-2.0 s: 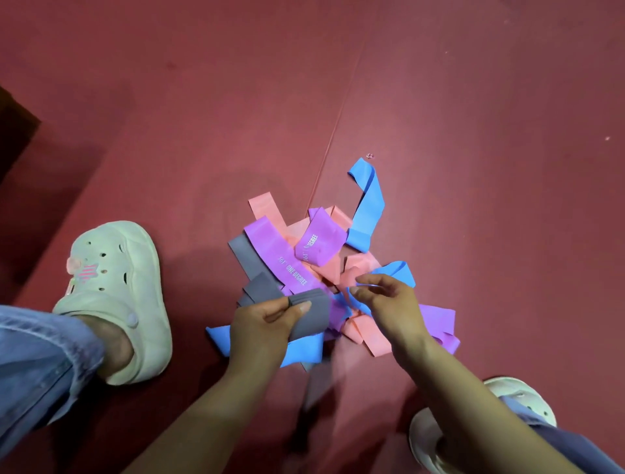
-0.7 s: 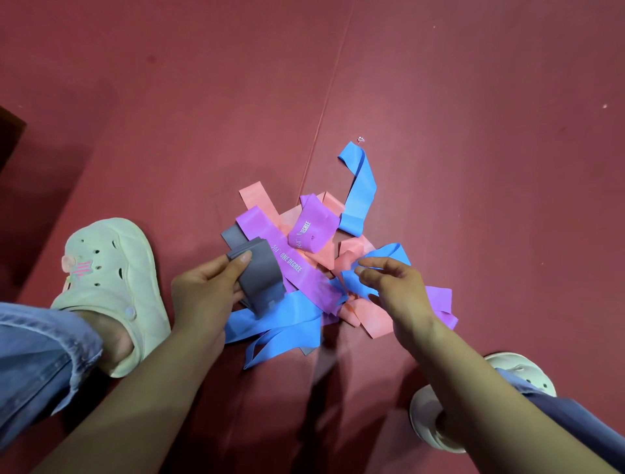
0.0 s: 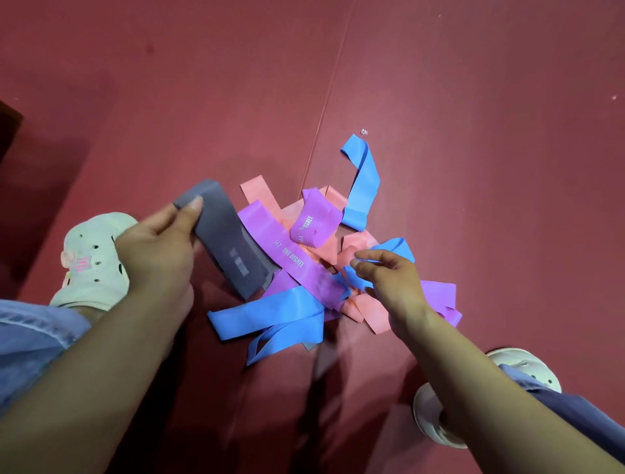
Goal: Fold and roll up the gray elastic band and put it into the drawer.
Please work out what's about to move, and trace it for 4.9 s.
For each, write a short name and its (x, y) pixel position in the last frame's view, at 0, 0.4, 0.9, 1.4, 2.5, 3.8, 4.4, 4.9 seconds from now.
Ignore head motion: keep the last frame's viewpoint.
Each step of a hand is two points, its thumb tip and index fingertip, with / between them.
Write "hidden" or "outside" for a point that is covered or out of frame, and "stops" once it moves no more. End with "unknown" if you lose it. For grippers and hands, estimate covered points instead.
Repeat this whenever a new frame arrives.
stack of gray elastic bands: (227, 239) (198, 184) (180, 167) (199, 185) (258, 209) (328, 193) (304, 240) (300, 236)
single gray elastic band: (237, 239) (237, 239) (237, 239) (242, 243) (314, 222) (331, 314) (321, 303) (319, 307)
left hand: (200, 201)/(200, 196) (181, 158)/(183, 162) (158, 134)/(160, 128) (185, 162)/(182, 153) (242, 157)/(235, 165) (335, 168)/(337, 161) (300, 216)/(297, 208) (299, 209)/(294, 201)
right hand: (355, 263)/(354, 257) (307, 264)/(308, 256) (257, 259)/(252, 251) (263, 265)/(283, 250) (331, 228)/(332, 199) (388, 260)/(396, 250) (343, 287)/(352, 275) (330, 281)/(342, 266)

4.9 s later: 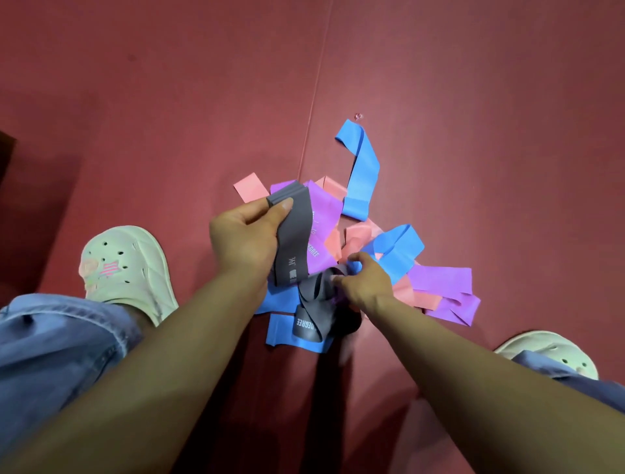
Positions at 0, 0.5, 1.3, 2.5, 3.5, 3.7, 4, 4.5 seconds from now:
stack of gray elastic bands: (293, 233) (284, 223) (347, 207) (375, 217) (391, 82) (446, 46) (446, 139) (440, 139)
single gray elastic band: (322, 305) (323, 283) (485, 183) (456, 16) hidden (574, 209) (573, 145) (537, 116)
left hand: (288, 204)/(283, 196) (281, 190)/(283, 187) (365, 98)/(366, 57) (339, 35)/(355, 28) (372, 74)/(390, 46) (437, 59)/(445, 47) (446, 34)/(460, 65) (411, 54)/(441, 86)
right hand: (333, 277)/(345, 260) (348, 244)/(337, 240) (464, 81)/(483, 51) (418, 176)/outside (447, 121)/(477, 108) (465, 95)/(493, 97) (476, 88)/(517, 78) (475, 88)/(525, 84)

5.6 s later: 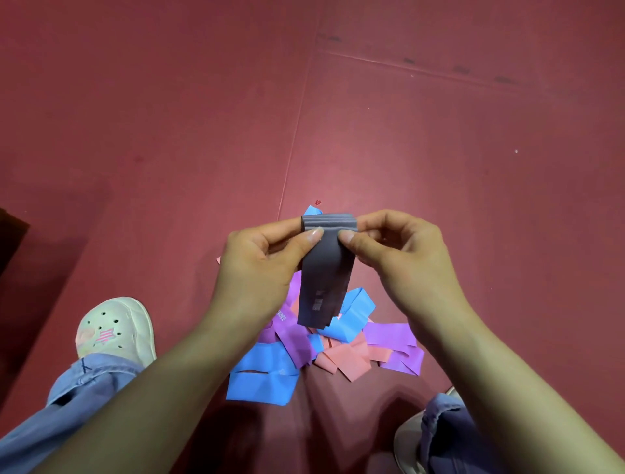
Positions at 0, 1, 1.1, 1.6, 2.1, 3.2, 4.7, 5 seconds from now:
stack of gray elastic bands: (326, 266) (326, 262) (323, 258) (320, 272) (329, 258) (329, 268) (315, 238) (333, 230)
single gray elastic band: (326, 274) (326, 264) (323, 260) (320, 275) (329, 258) (329, 268) (315, 238) (333, 230)
left hand: (316, 234)/(330, 217) (322, 251)/(327, 247) (320, 251)/(327, 248) (323, 246)/(327, 224) (321, 256)/(318, 200) (332, 257)/(328, 227) (306, 205)/(318, 222) (320, 221)/(314, 193)
right hand: (338, 235)/(346, 233) (330, 250)/(329, 239) (323, 262)/(322, 241) (326, 251)/(324, 233) (336, 242)/(330, 256) (353, 201)/(324, 251) (319, 243)/(333, 209) (343, 209)/(339, 227)

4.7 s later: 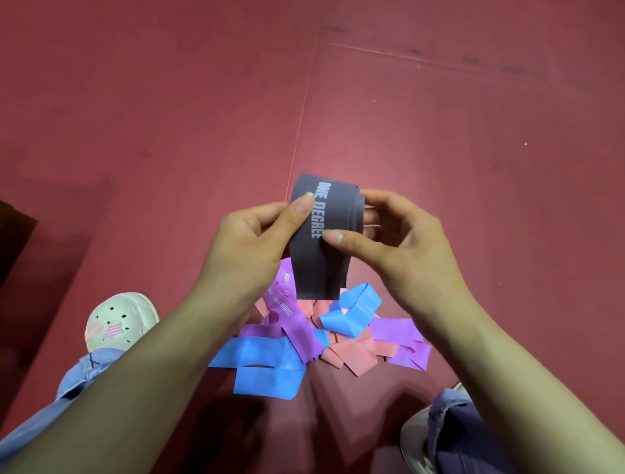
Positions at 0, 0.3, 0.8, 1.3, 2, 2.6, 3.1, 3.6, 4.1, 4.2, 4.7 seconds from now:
stack of gray elastic bands: (324, 233) (342, 224) (325, 240) (327, 230) (322, 240) (332, 259) (332, 271) (332, 275) (332, 271) (333, 273) (337, 276)
single gray elastic band: (324, 233) (342, 224) (325, 240) (327, 230) (322, 240) (332, 259) (332, 271) (332, 275) (332, 271) (333, 273) (337, 276)
left hand: (316, 199)/(327, 217) (330, 215)/(322, 187) (317, 217)/(307, 198) (321, 201)/(322, 204) (367, 279)/(321, 216) (380, 312)/(347, 235) (370, 306)/(344, 250) (369, 311)/(348, 256) (366, 300)/(346, 253) (364, 302)/(350, 256) (370, 308)/(360, 251)
right hand: (328, 238)/(342, 204) (353, 202)/(348, 222) (342, 208)/(334, 246) (340, 217)/(332, 211) (314, 251)/(337, 248) (320, 257)/(322, 273) (308, 273)/(319, 289) (308, 284)/(311, 303) (321, 258)/(314, 290) (321, 260)/(319, 289) (321, 263)/(318, 285)

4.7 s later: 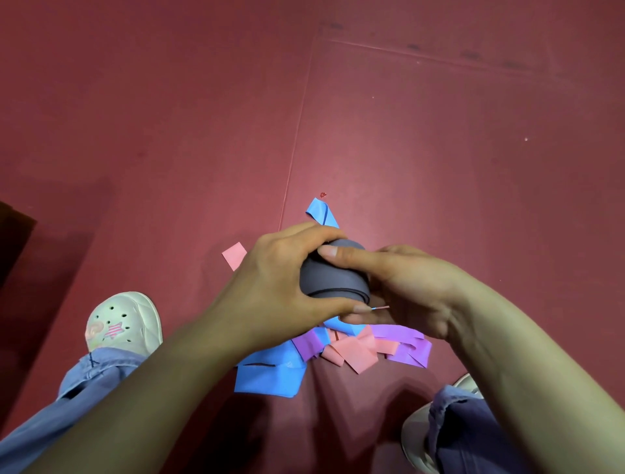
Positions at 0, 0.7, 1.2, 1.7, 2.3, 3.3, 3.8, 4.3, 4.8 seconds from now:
stack of gray elastic bands: (335, 274) (335, 275) (329, 267) (330, 269) (323, 258) stops
single gray elastic band: (335, 274) (335, 275) (329, 267) (330, 269) (323, 258) stops
left hand: (368, 305)/(358, 248) (374, 327)/(358, 240) (366, 302)/(355, 246) (368, 303)/(353, 249) (369, 305)/(345, 230) (367, 282)/(349, 212) (360, 285)/(350, 228) (364, 284)/(351, 230) (367, 291)/(344, 230)
right hand: (318, 261)/(316, 283) (311, 264)/(305, 281) (305, 265)/(298, 288) (320, 265)/(310, 288) (330, 259)/(318, 282) (341, 245)/(317, 261) (312, 256)/(305, 286) (315, 260)/(300, 289) (323, 250)/(302, 275)

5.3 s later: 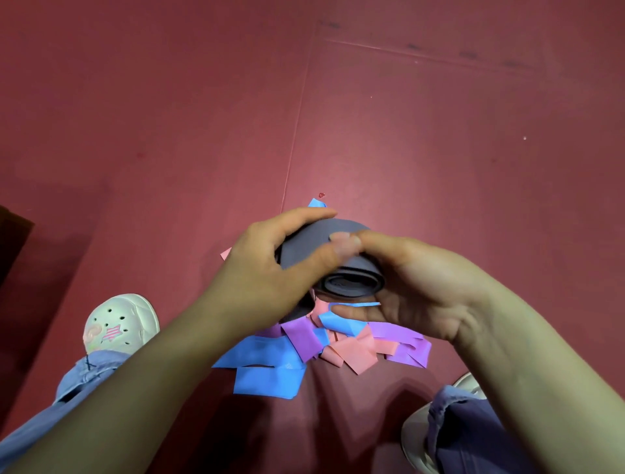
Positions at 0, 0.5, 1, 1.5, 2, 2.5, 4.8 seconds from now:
stack of gray elastic bands: (332, 259) (329, 245) (339, 248) (328, 249) (332, 245) (329, 243) hidden
single gray elastic band: (332, 259) (329, 245) (339, 248) (328, 253) (332, 248) (329, 246) hidden
left hand: (359, 248)/(348, 220) (311, 208)/(327, 231) (306, 233)/(302, 255) (295, 237)/(323, 236) (319, 259)/(335, 225) (321, 262)/(336, 226) unknown
right hand: (329, 252)/(312, 255) (348, 240)/(324, 237) (329, 258)/(331, 233) (307, 272)/(319, 232) (334, 279)/(318, 231) (327, 274)/(320, 230) unknown

